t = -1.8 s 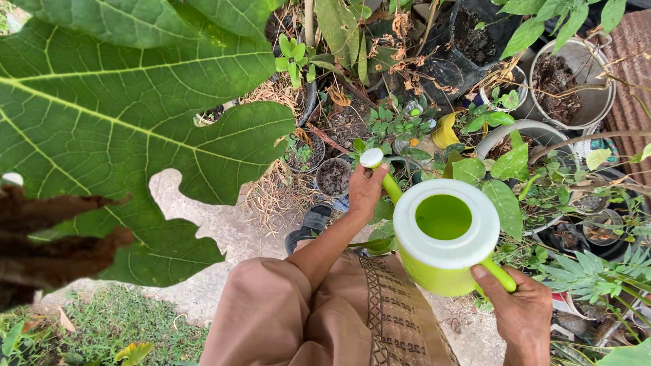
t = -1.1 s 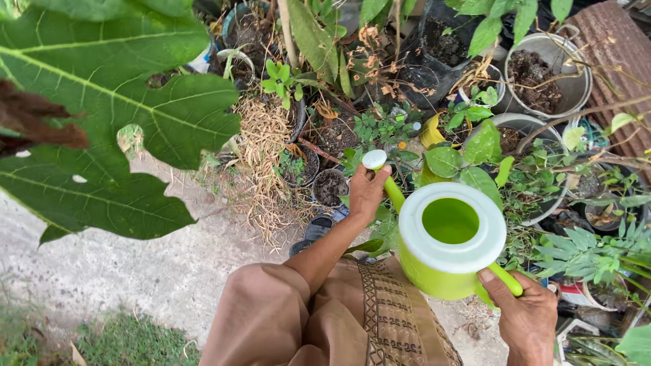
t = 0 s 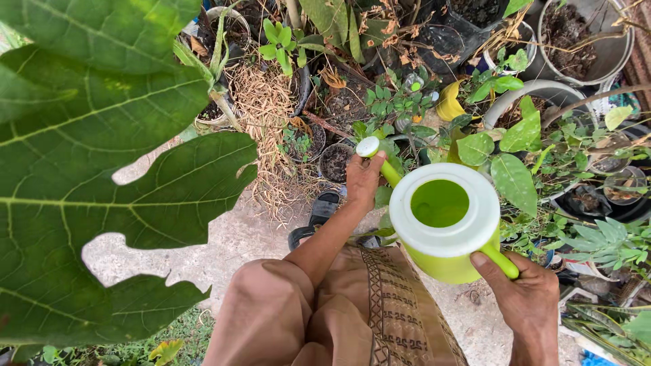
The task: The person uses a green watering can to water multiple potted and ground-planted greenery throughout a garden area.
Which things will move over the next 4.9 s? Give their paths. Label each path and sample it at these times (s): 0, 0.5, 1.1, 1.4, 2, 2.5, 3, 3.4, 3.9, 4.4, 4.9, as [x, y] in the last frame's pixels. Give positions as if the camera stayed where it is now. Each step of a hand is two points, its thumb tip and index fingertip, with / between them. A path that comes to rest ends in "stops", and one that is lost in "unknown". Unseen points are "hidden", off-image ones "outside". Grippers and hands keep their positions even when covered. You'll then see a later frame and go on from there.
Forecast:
green watering can with white top: [445, 223] [464, 212] [450, 220] [450, 218] [472, 216] [488, 224] [479, 227] [488, 227] [493, 234] [482, 237] [480, 233]
left hand: [382, 155]/[378, 149] [395, 139]/[388, 126] [385, 147]/[378, 141] [386, 146]/[380, 139] [408, 130]/[404, 117] [429, 130]/[426, 120] [427, 133]/[425, 126] [436, 131]/[435, 119] [445, 133]/[441, 121] [435, 141]/[434, 130] [432, 140]/[430, 131]
right hand: [481, 259]/[484, 254] [499, 255]/[499, 263] [485, 259]/[489, 263] [485, 256]/[488, 259] [524, 259]/[522, 254] [536, 266]/[531, 267] [523, 262]/[518, 272] [533, 272]/[529, 271] [540, 285]/[532, 278] [524, 276]/[515, 283] [520, 268]/[514, 275]

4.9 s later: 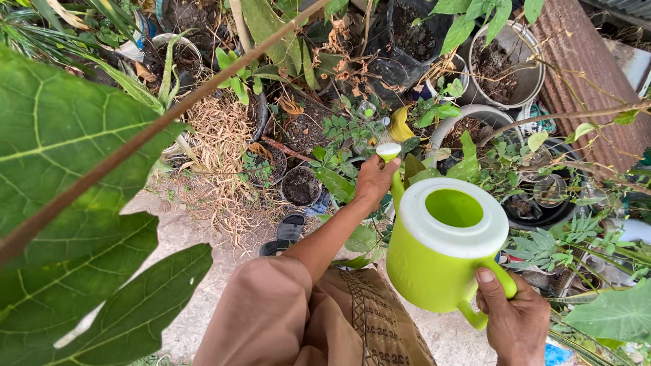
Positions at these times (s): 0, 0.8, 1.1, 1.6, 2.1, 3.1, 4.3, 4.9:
green watering can with white top: [446, 243] [458, 249] [457, 247] [447, 240] [456, 245] [444, 244] [451, 248] [437, 235]
left hand: [397, 162]/[395, 154] [414, 162]/[409, 154] [411, 163]/[409, 155] [400, 161]/[397, 154] [413, 161]/[409, 152] [402, 164]/[400, 158] [411, 164]/[408, 155] [394, 157]/[391, 151]
right hand: [483, 270]/[479, 278] [500, 290]/[491, 291] [496, 284]/[490, 288] [483, 269]/[479, 273] [494, 284]/[487, 286] [481, 274]/[474, 287] [486, 285]/[479, 290] [472, 261]/[465, 272]

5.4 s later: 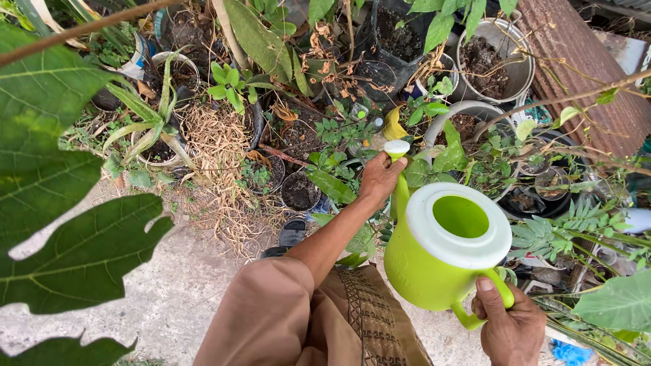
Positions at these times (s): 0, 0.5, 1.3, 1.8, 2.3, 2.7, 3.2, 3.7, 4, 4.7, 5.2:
green watering can with white top: [448, 245] [444, 250] [422, 244] [411, 206] [403, 182] [397, 182] [405, 168] [394, 167] [378, 175] [383, 169] [406, 164]
left hand: [404, 162]/[402, 154] [398, 170]/[396, 162] [375, 164]/[372, 157] [346, 144]/[343, 134] [331, 143]/[325, 138] [324, 148]/[319, 145] [323, 134]/[316, 129] [311, 138]/[306, 134] [302, 151]/[297, 147] [303, 145]/[296, 140] [318, 130]/[310, 124]
right hand: [483, 283]/[477, 288] [478, 285]/[472, 291] [457, 277]/[452, 284] [445, 235]/[446, 241] [438, 198]/[443, 197] [433, 196]/[438, 199] [448, 186]/[450, 183] [436, 180]/[441, 178] [413, 184]/[420, 183] [425, 181]/[429, 180] [453, 178]/[456, 181]

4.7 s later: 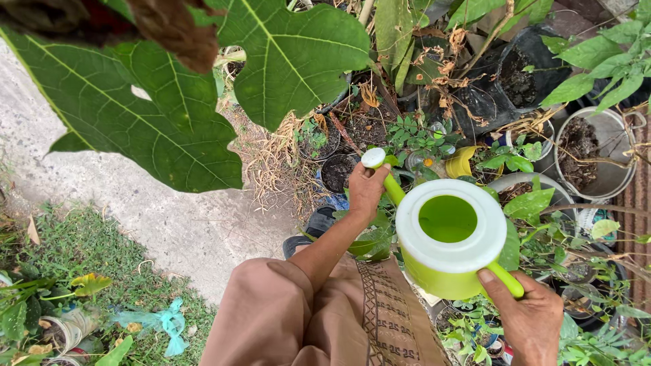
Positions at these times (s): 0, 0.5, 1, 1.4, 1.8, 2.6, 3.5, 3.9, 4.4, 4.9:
green watering can with white top: [451, 237] [477, 248] [450, 241] [445, 238] [459, 241] [451, 244] [463, 246] [471, 252] [439, 237] [447, 233]
left hand: [388, 167]/[382, 158] [412, 164]/[407, 154] [391, 168]/[386, 161] [386, 167]/[381, 158] [399, 162]/[393, 151] [392, 170]/[386, 165] [403, 167]/[396, 157] [413, 169]/[405, 157] [386, 165]/[381, 159] [391, 156]/[386, 148]
right hand: [487, 276]/[490, 277] [516, 291]/[515, 294] [485, 278]/[489, 280] [479, 275]/[482, 276] [495, 283]/[497, 284] [488, 280]/[491, 281] [500, 288]/[501, 286] [508, 293]/[508, 298] [471, 269]/[474, 270] [479, 271]/[481, 273]

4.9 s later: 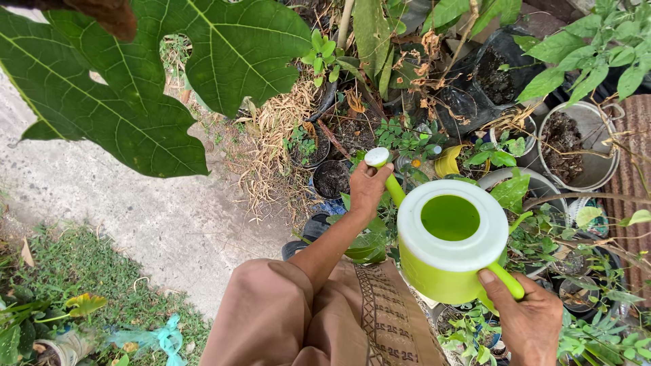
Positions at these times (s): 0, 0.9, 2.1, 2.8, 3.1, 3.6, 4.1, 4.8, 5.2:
green watering can with white top: [452, 239] [451, 242] [466, 254] [441, 244] [447, 244] [437, 245] [385, 229] [411, 293] [442, 361]
left hand: [390, 166]/[384, 158] [390, 176]/[384, 169] [402, 180]/[396, 169] [376, 177]/[370, 170] [383, 170]/[376, 162] [383, 166]/[377, 155] [339, 160]/[335, 152] [379, 192]/[383, 176] [418, 252]/[419, 243]
right hand: [487, 275]/[489, 277] [488, 276]/[490, 275] [504, 291]/[503, 301] [476, 278]/[479, 281] [484, 283]/[485, 285] [469, 284]/[468, 293] [410, 265]/[413, 269] [428, 355]/[426, 353] outside

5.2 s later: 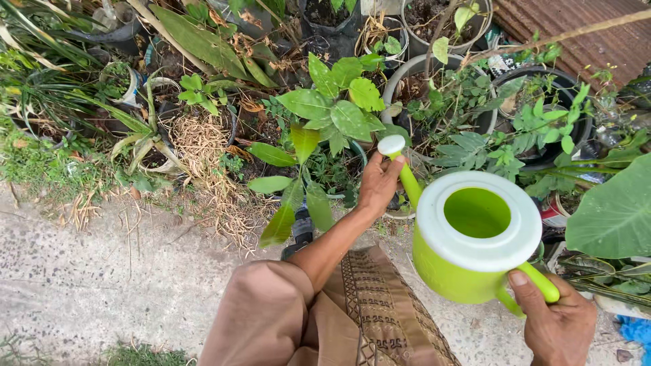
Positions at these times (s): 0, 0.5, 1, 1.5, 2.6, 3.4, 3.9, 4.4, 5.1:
green watering can with white top: [476, 235] [480, 246] [478, 241] [485, 249] [531, 230] [511, 233] [540, 223] [544, 223] [557, 218]
left hand: [402, 159]/[400, 151] [417, 181]/[413, 179] [416, 182]/[409, 178] [418, 181]/[412, 172] [448, 174]/[439, 169] [432, 171]/[424, 162] [453, 152]/[447, 145] [457, 164]/[450, 160] [463, 163]/[453, 157]
right hand: [517, 278]/[519, 276] [518, 271]/[522, 275] [516, 271]/[516, 276] [527, 284]/[526, 292] [582, 252]/[583, 257] [559, 265]/[561, 268] [594, 259]/[595, 266] [600, 250]/[603, 257] [617, 242]/[618, 242]

